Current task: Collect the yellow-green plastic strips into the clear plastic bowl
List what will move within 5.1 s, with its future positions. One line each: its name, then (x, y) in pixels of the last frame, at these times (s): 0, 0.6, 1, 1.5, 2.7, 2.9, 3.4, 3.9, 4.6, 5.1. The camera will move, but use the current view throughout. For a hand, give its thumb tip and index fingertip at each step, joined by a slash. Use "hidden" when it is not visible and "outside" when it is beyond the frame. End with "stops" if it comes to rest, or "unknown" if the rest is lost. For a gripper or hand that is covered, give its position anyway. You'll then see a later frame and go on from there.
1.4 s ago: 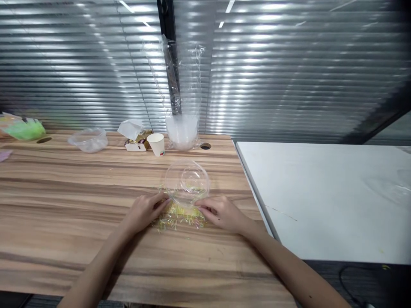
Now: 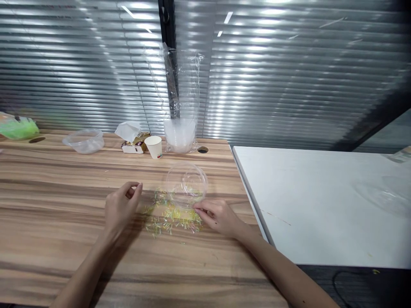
clear plastic bowl: (186, 187) (186, 186) (187, 186) (194, 178) (196, 178) (197, 178) (195, 179) (188, 187) (197, 179) (201, 178)
left hand: (140, 185)/(140, 188) (153, 198)/(153, 183) (151, 202)/(159, 190) (161, 198)/(164, 201) (161, 202)/(168, 203) (162, 201)/(164, 206) (160, 198)/(162, 202) (160, 196)/(162, 199) (164, 200)/(167, 202) (158, 199)/(164, 201)
right hand: (198, 210)/(191, 211) (197, 211)/(191, 212) (200, 211)/(194, 213) (203, 204)/(197, 206) (203, 203)/(198, 205) (203, 203)/(198, 206) (203, 205)/(197, 207) (201, 214)/(193, 218) (205, 206)/(198, 208) (207, 204)/(200, 205)

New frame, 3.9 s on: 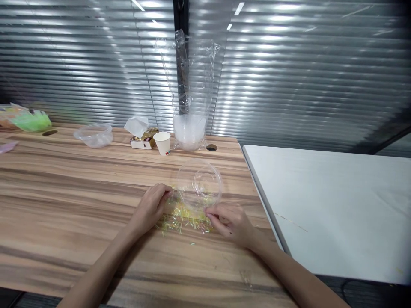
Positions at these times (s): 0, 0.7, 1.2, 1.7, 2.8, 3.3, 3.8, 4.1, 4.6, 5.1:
clear plastic bowl: (199, 186) (209, 178) (212, 177) (213, 176) (209, 178) (208, 176) (209, 175) (198, 178) (225, 169) (225, 171)
left hand: (169, 193)/(171, 196) (172, 197)/(176, 200) (166, 196)/(172, 198) (165, 195)/(173, 198) (162, 200)/(167, 201) (168, 207)/(166, 209) (165, 197)/(168, 202) (188, 176)/(187, 177) outside/(287, 304) (224, 288)/(233, 248)
right hand: (213, 214)/(204, 218) (217, 207)/(209, 209) (219, 205)/(211, 206) (217, 205)/(210, 205) (218, 208)/(210, 210) (215, 205)/(209, 207) (218, 207)/(210, 208) (209, 211)/(203, 213) (223, 194)/(218, 193) (225, 198)/(219, 197)

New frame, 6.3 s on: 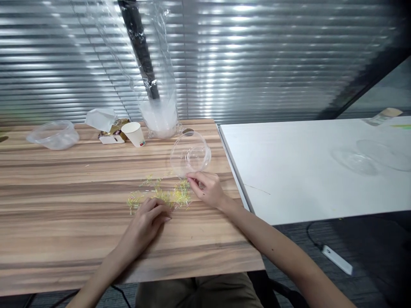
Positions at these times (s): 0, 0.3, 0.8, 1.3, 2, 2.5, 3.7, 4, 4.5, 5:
clear plastic bowl: (190, 154) (190, 158) (189, 159) (189, 160) (189, 161) (186, 162) (185, 163) (190, 158) (194, 155) (193, 156)
left hand: (167, 213)/(170, 216) (173, 215)/(174, 214) (170, 211)/(173, 217) (175, 212)/(176, 217) (176, 205)/(176, 213) (183, 172)/(185, 176) (161, 190)/(166, 195) (184, 164)/(184, 168) (185, 204)/(193, 204) (186, 202)/(192, 204)
right hand: (191, 178)/(185, 181) (192, 181)/(186, 183) (191, 184)/(186, 187) (191, 186)/(185, 187) (191, 185)/(185, 186) (190, 188)/(183, 190) (189, 187)/(183, 188) (191, 186)/(185, 187) (195, 179)/(189, 180) (194, 180)/(188, 182)

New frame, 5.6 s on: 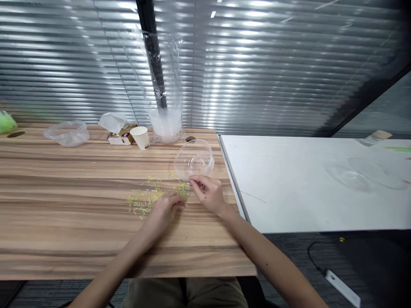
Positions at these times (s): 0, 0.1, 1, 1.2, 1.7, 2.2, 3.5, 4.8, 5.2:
clear plastic bowl: (194, 160) (195, 160) (191, 163) (189, 165) (185, 168) (186, 167) (195, 161) (190, 164) (191, 165)
left hand: (180, 204)/(186, 207) (180, 203)/(186, 208) (174, 183)/(180, 189) (173, 161)/(171, 164) (174, 166)/(173, 168) (179, 175)/(181, 177) (185, 204)/(186, 203) (181, 194)/(183, 199) (173, 187)/(176, 191)
right hand: (193, 182)/(188, 181) (193, 181)/(188, 181) (192, 184)/(186, 185) (190, 186)/(185, 188) (186, 190)/(180, 191) (188, 189)/(182, 191) (195, 180)/(189, 180) stops

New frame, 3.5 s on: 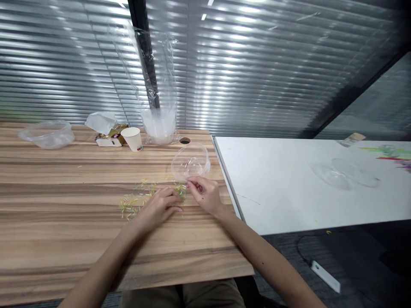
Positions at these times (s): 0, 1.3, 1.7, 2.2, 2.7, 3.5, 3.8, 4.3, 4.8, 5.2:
clear plastic bowl: (191, 163) (186, 167) (187, 168) (173, 174) (170, 177) (165, 185) (165, 185) (164, 187) (162, 188) (161, 188)
pile of yellow-green plastic strips: (150, 198) (146, 199) (148, 200) (147, 206) (147, 206) (154, 202) (156, 203) (154, 202) stops
left hand: (181, 208)/(182, 206) (177, 198)/(178, 203) (168, 190)/(172, 195) (159, 182)/(163, 185) (161, 182)/(164, 185) (161, 193)/(171, 192) (162, 196)/(172, 195) (167, 197)/(174, 197) (167, 195)/(172, 199) (167, 196)/(169, 200)
right hand: (191, 183)/(185, 183) (191, 184)/(185, 183) (191, 184)/(186, 184) (183, 200)/(176, 205) (182, 204)/(174, 209) (179, 209)/(173, 216) (179, 209)/(173, 216) (179, 210)/(175, 218) (179, 209)/(174, 217) (180, 208)/(173, 213)

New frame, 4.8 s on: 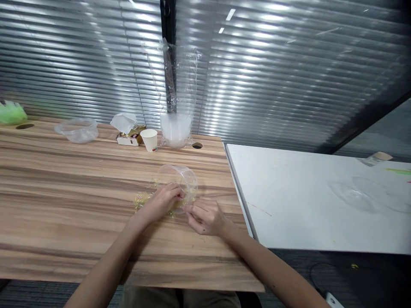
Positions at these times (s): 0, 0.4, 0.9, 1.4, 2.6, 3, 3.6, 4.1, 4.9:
clear plastic bowl: (177, 188) (175, 188) (179, 183) (180, 173) (191, 168) (191, 169) (189, 171) stops
left hand: (178, 196)/(183, 201) (178, 197)/(180, 201) (168, 182)/(174, 188) (144, 170)/(150, 174) (154, 191)/(159, 197) (155, 192)/(161, 195) (155, 194)/(161, 197) stops
right hand: (191, 211)/(186, 218) (192, 210)/(185, 214) (194, 207)/(188, 211) (193, 202)/(188, 206) (199, 194)/(193, 195) (199, 194)/(193, 195) (198, 194)/(190, 194) stops

